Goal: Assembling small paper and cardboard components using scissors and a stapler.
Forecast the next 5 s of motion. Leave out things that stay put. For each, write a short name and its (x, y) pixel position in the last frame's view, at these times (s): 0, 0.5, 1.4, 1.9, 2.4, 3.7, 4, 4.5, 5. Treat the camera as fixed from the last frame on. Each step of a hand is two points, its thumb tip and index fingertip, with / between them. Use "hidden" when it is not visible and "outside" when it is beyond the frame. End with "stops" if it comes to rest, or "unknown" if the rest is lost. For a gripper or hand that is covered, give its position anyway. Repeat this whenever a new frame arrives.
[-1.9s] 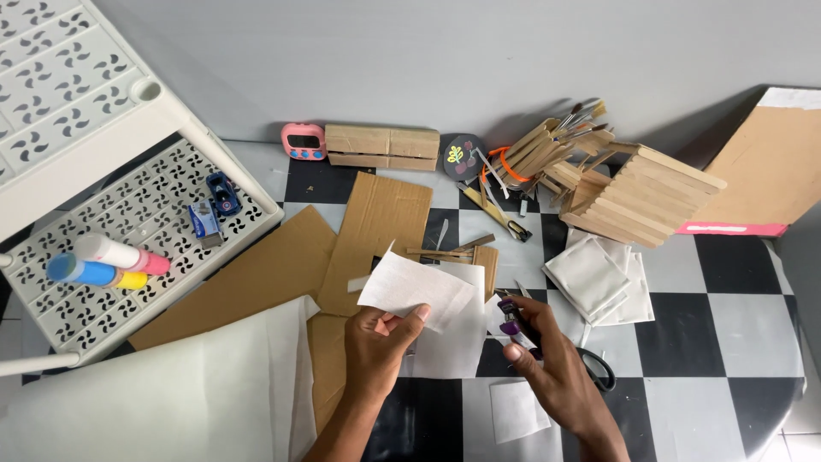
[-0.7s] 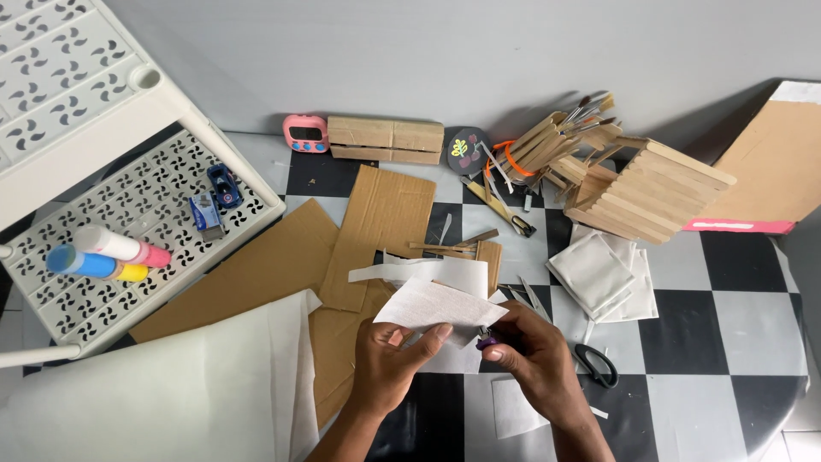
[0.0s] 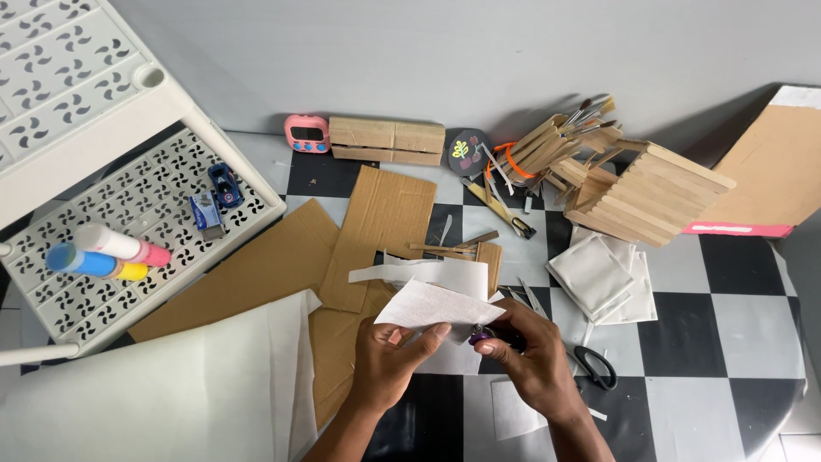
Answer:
small folded white paper pouch: (437, 308) (419, 291) (470, 308) (465, 326) (400, 286) (440, 326) (447, 331) stops
small purple stapler: (490, 336) (488, 313) (554, 298) (532, 305) (470, 340) (488, 316) (481, 335) (487, 345) (487, 347)
left hand: (446, 330)/(447, 325) (432, 308)/(385, 344) (444, 333)/(443, 338) (449, 341)/(444, 346) (409, 311)/(401, 286) (443, 335)/(430, 342) (443, 340)/(434, 341) (442, 344)/(431, 350) (440, 346)/(418, 356)
right hand: (478, 342)/(482, 335) (495, 326)/(475, 302) (520, 299)/(515, 294) (494, 311)/(510, 310) (465, 343)/(461, 310) (484, 325)/(472, 313) (467, 345)/(467, 324) (465, 363)/(459, 334) (463, 368)/(458, 336)

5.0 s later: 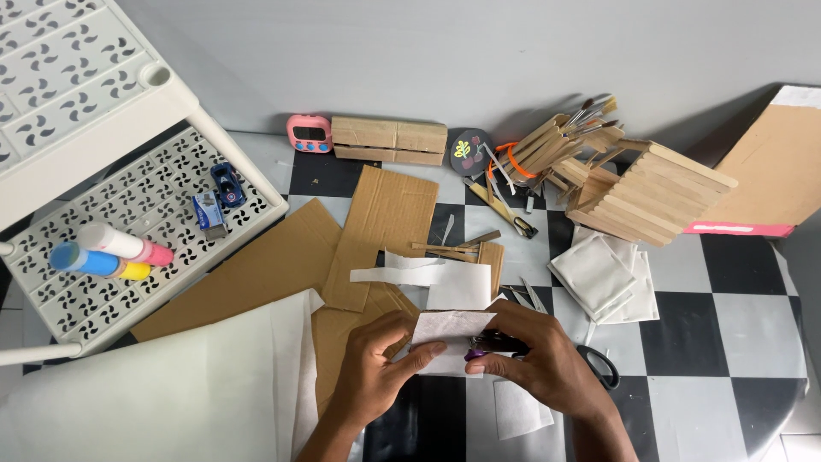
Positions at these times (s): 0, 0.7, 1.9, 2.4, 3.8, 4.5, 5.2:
small folded white paper pouch: (449, 334) (449, 333) (443, 298) (445, 296) (463, 313) (462, 314) (438, 318)
small purple stapler: (490, 345) (487, 340) (507, 311) (457, 333) (467, 342) (465, 338) (517, 321)
left hand: (443, 344)/(421, 355) (441, 342)/(437, 344) (432, 326)/(426, 300) (440, 322)/(431, 301) (445, 342)/(444, 327) (449, 340)/(444, 315) (413, 322)/(417, 316)
right hand: (467, 367)/(461, 335) (460, 353)/(479, 347) (504, 309)/(489, 323) (452, 344)/(458, 341) (460, 355)/(471, 350) (458, 346)/(472, 345) (484, 335)/(493, 307)

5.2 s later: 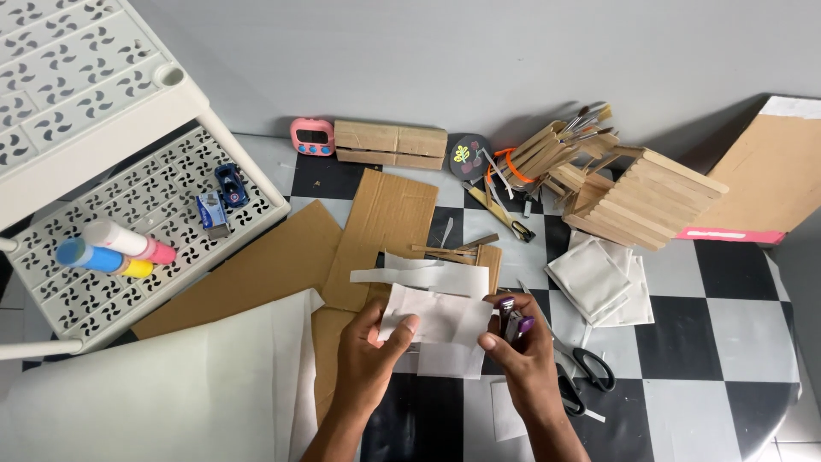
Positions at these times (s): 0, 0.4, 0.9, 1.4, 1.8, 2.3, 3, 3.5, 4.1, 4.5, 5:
small folded white paper pouch: (436, 317) (439, 309) (387, 294) (396, 300) (397, 296) (393, 274) (425, 290) (423, 296) (420, 298) (428, 304) (431, 305)
small purple stapler: (514, 321) (512, 318) (472, 359) (483, 365) stops
black-handled scissors: (568, 355) (568, 355) (568, 355) (568, 362) (583, 380) (544, 373) (472, 366) (469, 370) (468, 362) (477, 357) (480, 359)
left hand: (412, 321)/(416, 315) (450, 334)/(445, 307) (408, 311)/(405, 298) (410, 313)/(414, 313) (410, 311)/(412, 325) (408, 288)/(407, 279) (446, 308)/(445, 294) (445, 312)/(444, 300) (443, 312)/(442, 304) (455, 320)/(451, 315) (457, 320)/(450, 305)
right hand: (482, 334)/(491, 307) (471, 320)/(490, 312) (451, 381)/(469, 324) (569, 399)/(592, 355) (596, 410)/(584, 380) (520, 414)/(521, 363) (471, 429)/(454, 352) (465, 436)/(456, 353) (451, 407)/(456, 355) (466, 403)/(461, 354) (470, 411)/(461, 360)

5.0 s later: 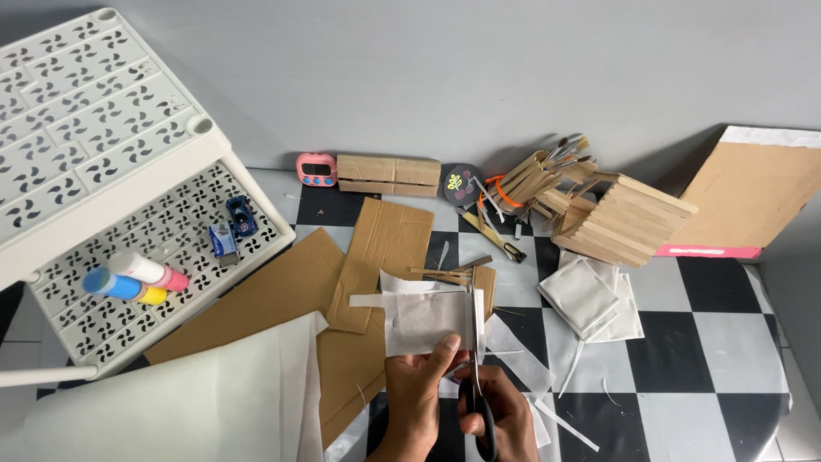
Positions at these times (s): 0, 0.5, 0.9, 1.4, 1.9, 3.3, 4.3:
small folded white paper pouch: (430, 323) (434, 330) (392, 313) (395, 309) (393, 309) (443, 328) (450, 330)
small purple stapler: (480, 378) (480, 378) (480, 378) (480, 378) (462, 373) (460, 358) (464, 361)
black-handled scissors: (476, 372) (487, 373) (557, 366) stops
left hand: (454, 337)/(448, 323) (460, 346)/(451, 352) (396, 336)/(405, 326) (401, 334)/(404, 316) (403, 337)/(403, 319) (448, 355)/(436, 340) (448, 359)/(441, 356)
right hand: (469, 423)/(459, 377) (480, 411)/(468, 370) (538, 391)/(566, 373) (560, 403)/(565, 379) (450, 395)/(464, 357) (454, 370)/(449, 347) (459, 373)/(455, 358)

